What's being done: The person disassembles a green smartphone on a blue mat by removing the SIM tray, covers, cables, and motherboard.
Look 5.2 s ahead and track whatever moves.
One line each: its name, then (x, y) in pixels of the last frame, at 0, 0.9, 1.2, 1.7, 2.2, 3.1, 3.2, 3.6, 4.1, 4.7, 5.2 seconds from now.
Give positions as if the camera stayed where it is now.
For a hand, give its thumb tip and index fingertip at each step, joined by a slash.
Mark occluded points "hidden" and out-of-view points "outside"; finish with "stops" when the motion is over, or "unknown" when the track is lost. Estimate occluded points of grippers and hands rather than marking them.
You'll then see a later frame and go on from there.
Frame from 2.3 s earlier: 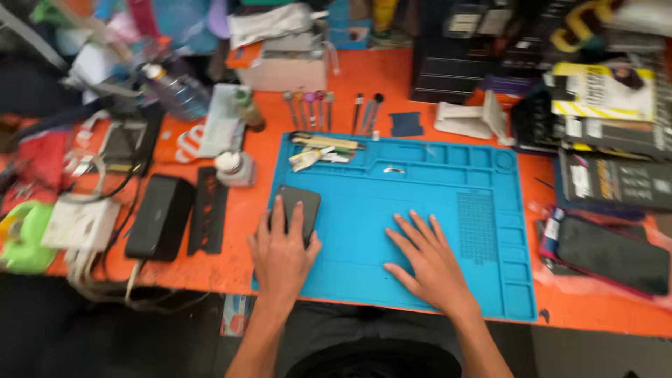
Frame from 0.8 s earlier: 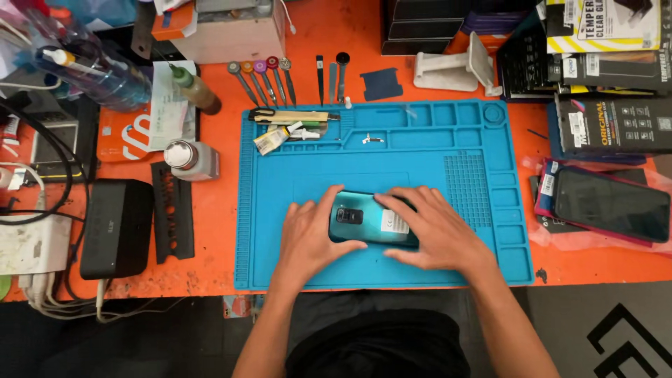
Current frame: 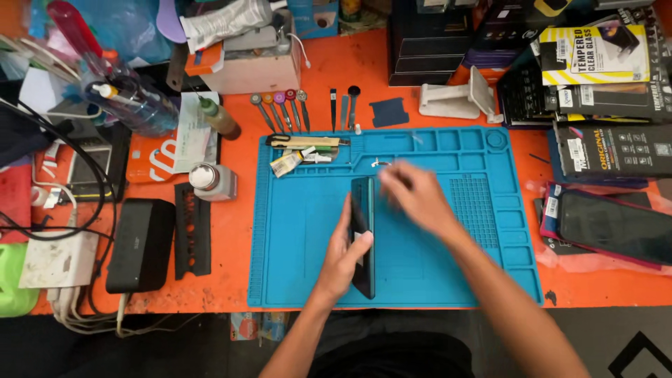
green smartphone: (363, 236) (372, 247) (383, 270) (382, 278) (379, 272) (376, 263) (377, 263) (370, 254) (357, 241) (388, 222) (392, 235)
white SIM ejector tool: (358, 128) (424, 193) (429, 266) (430, 266) (423, 258) (412, 244) (412, 244) (412, 232) (407, 199) hidden hidden
left hand: (369, 233)/(348, 194) (379, 241)/(361, 195) (404, 283)/(359, 216) (408, 293)/(350, 220) (405, 285)/(347, 218) (399, 270)/(345, 214) (400, 271)/(344, 213) (393, 260)/(339, 207) (369, 243)/(356, 201) (365, 219)/(384, 223) (357, 209)/(358, 194)
right hand: (382, 175)/(374, 188) (419, 189)/(411, 188) (429, 268)/(428, 259) (432, 266)/(431, 259) (422, 258)/(423, 252) (410, 246)/(410, 237) (411, 245)/(410, 236) (412, 233)/(409, 229) (412, 201)/(410, 198) (393, 217)/(395, 186) (397, 226)/(409, 177)

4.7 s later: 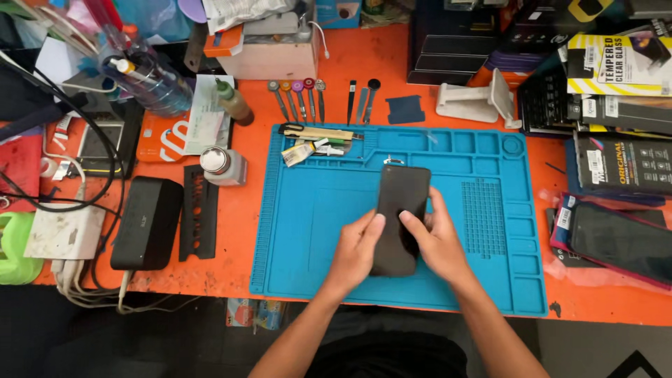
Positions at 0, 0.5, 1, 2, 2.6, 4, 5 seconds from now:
green smartphone: (399, 220) (402, 234) (399, 235) (412, 235) (417, 237) (454, 245) (440, 240)
SIM tray: hidden hidden hidden (377, 209) (377, 214) (373, 174) (384, 161)
left hand: (376, 216)/(394, 222) (369, 205)/(371, 190) (367, 209)/(371, 197) (377, 216)/(376, 197) (372, 220)/(372, 212) (362, 181)/(361, 173) (389, 211)/(382, 216)
right hand: (404, 216)/(408, 185) (408, 225)/(424, 177) (403, 226)/(423, 178) (413, 221)/(429, 176) (414, 223)/(424, 176) (459, 235)/(479, 194) (448, 231)/(477, 196)

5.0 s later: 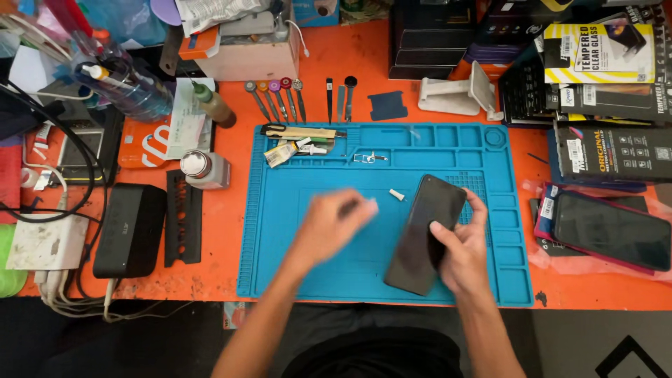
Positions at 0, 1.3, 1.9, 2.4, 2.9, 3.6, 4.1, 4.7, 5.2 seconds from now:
green smartphone: (425, 235) (359, 213) (356, 214) (355, 215) (367, 227) (369, 233) (379, 242) (378, 236) (369, 246)
left hand: (371, 208)/(365, 214) (358, 210)/(325, 168) (353, 210)/(314, 171) (354, 211)/(318, 170) (368, 221)/(335, 176) (373, 230)/(343, 181) (379, 239)/(363, 179) (373, 244)/(381, 208) (376, 232)/(381, 215)
right hand: (432, 226)/(460, 189) (392, 242)/(388, 223) (389, 243)/(386, 227) (385, 233)/(383, 229) (394, 205)/(389, 219) (403, 185)/(397, 175) (419, 193)/(414, 192) (421, 221)/(414, 198) (413, 228)/(410, 223)

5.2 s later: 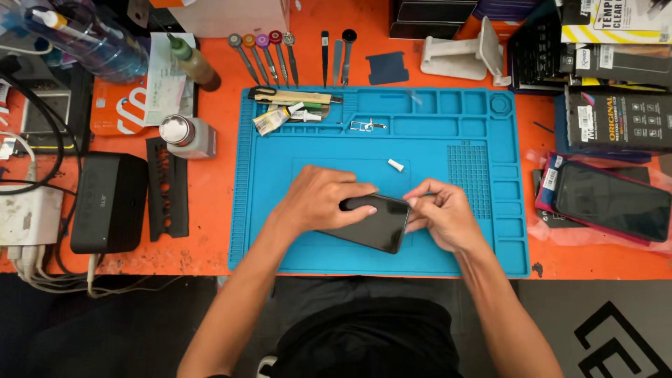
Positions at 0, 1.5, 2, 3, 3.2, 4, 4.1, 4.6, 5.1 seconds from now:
green smartphone: (364, 220) (368, 181) (370, 184) (378, 187) (375, 191) (368, 202) (368, 203) (366, 208) (362, 170)
left hand: (373, 206)/(378, 187) (385, 226)/(339, 152) (385, 230)/(340, 156) (372, 235)/(353, 155) (355, 239)/(362, 158) (346, 235)/(370, 174) (346, 234)/(371, 175) (341, 234)/(375, 179) (377, 199)/(350, 139)
right hand: (410, 202)/(407, 196) (391, 200)/(392, 187) (397, 174)/(387, 177) (417, 160)/(413, 157) (414, 172)/(414, 173) (402, 171)/(398, 166) (402, 171)/(398, 168) (398, 181)/(396, 183) (399, 194)/(388, 169)

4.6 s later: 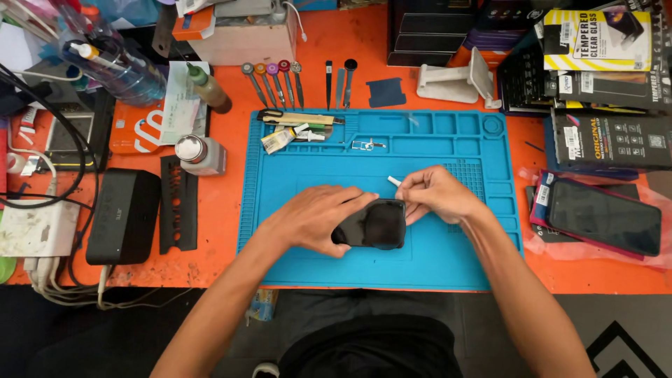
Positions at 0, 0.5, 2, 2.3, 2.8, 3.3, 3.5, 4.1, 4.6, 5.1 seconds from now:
green smartphone: (368, 224) (364, 188) (364, 204) (362, 204) (365, 201) (365, 221) stops
green phone back cover: hidden hidden (386, 200) (386, 199) (393, 198) (392, 221) (393, 220) (386, 216) stops
left hand: (344, 248)/(376, 197) (378, 215)/(352, 159) (367, 224)/(376, 190) (364, 223)/(377, 193) (357, 215)/(374, 199) (348, 229)/(351, 202) (346, 229)/(347, 202) (346, 227)/(344, 200) (348, 231)/(343, 208) (351, 234)/(343, 214)
right hand: (398, 199)/(396, 200) (399, 210)/(389, 187) (400, 256)/(393, 201) (400, 256)/(394, 202) (403, 254)/(395, 211) (397, 275)/(392, 235) (397, 273)/(394, 232) (382, 271)/(383, 225) (381, 272)/(383, 226) (385, 274)/(388, 228)

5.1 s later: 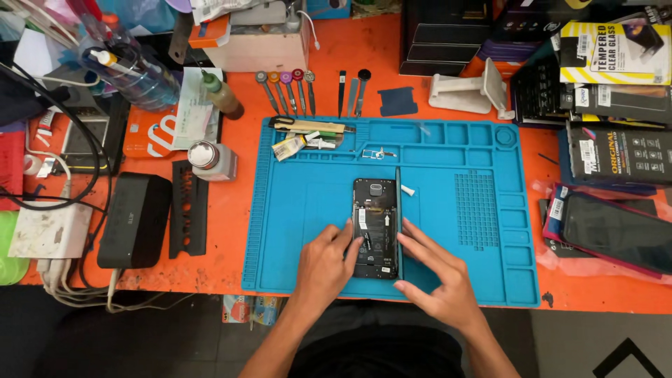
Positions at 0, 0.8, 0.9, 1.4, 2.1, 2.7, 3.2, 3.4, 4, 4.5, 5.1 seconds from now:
black-capped screwdriver: (361, 91) (361, 91) (361, 91) hidden hidden (321, 193) (321, 183) (323, 186) (332, 188) (355, 190) (344, 179)
left hand: (359, 240)/(352, 219) (355, 208)/(355, 200) (355, 192)/(354, 184) (364, 82)/(363, 59) (370, 68)/(370, 51) (323, 185)/(323, 170) (338, 187)/(311, 158) (340, 190)/(315, 161) (350, 192)/(333, 161) (361, 198)/(361, 179) (362, 187)/(351, 169)

